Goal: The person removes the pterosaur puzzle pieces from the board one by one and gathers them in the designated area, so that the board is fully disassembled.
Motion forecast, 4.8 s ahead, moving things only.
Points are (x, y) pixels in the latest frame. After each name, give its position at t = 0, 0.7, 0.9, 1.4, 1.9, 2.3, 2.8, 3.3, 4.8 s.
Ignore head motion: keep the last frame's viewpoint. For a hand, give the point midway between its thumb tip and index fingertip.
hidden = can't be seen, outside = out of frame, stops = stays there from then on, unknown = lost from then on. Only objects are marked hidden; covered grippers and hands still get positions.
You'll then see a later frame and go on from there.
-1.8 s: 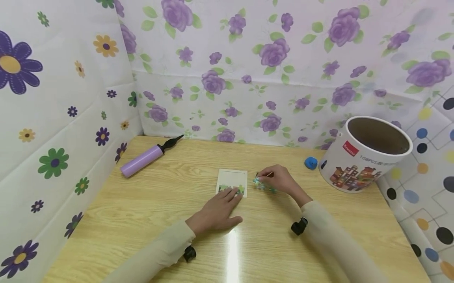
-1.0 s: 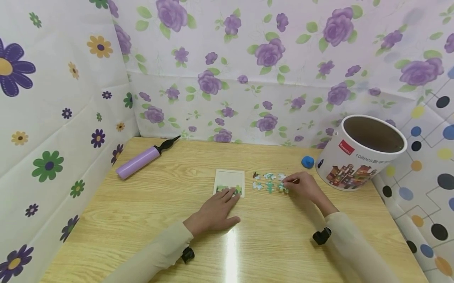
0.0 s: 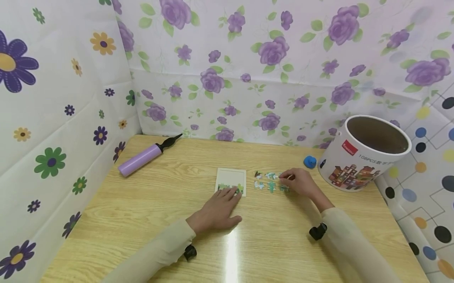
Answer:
pale and dark green corner puzzle piece: (223, 187) (223, 187) (223, 187) (223, 187) (222, 188) (222, 188) (223, 186) (237, 181) (259, 197)
right hand: (276, 178) (246, 176) (237, 177) (223, 178) (220, 181) (220, 182) (221, 179) (235, 172) (255, 191)

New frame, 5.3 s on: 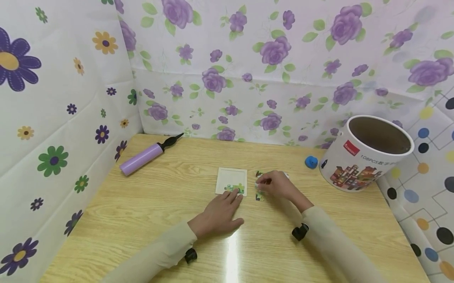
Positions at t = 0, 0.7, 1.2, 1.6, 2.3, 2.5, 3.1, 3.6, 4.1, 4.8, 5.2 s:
light green edge puzzle piece: (231, 188) (231, 188) (230, 189) (231, 187) (241, 183) (253, 182) (267, 188) (273, 195) stops
right hand: (254, 184) (235, 180) (228, 184) (227, 185) (239, 175) (248, 176) (264, 182) (269, 190) (267, 194) (266, 190) (253, 186)

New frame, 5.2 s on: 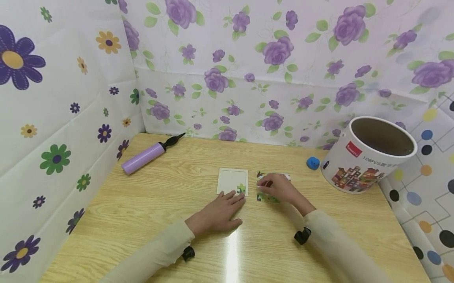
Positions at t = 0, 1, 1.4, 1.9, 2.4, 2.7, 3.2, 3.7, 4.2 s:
green leafy corner puzzle piece: (241, 189) (241, 189) (242, 188) (246, 186) (271, 189) (277, 191) (287, 197) (288, 202) (289, 202)
right hand: (255, 186) (238, 184) (239, 184) (244, 180) (263, 179) (276, 184) (284, 190) (286, 194) (286, 196)

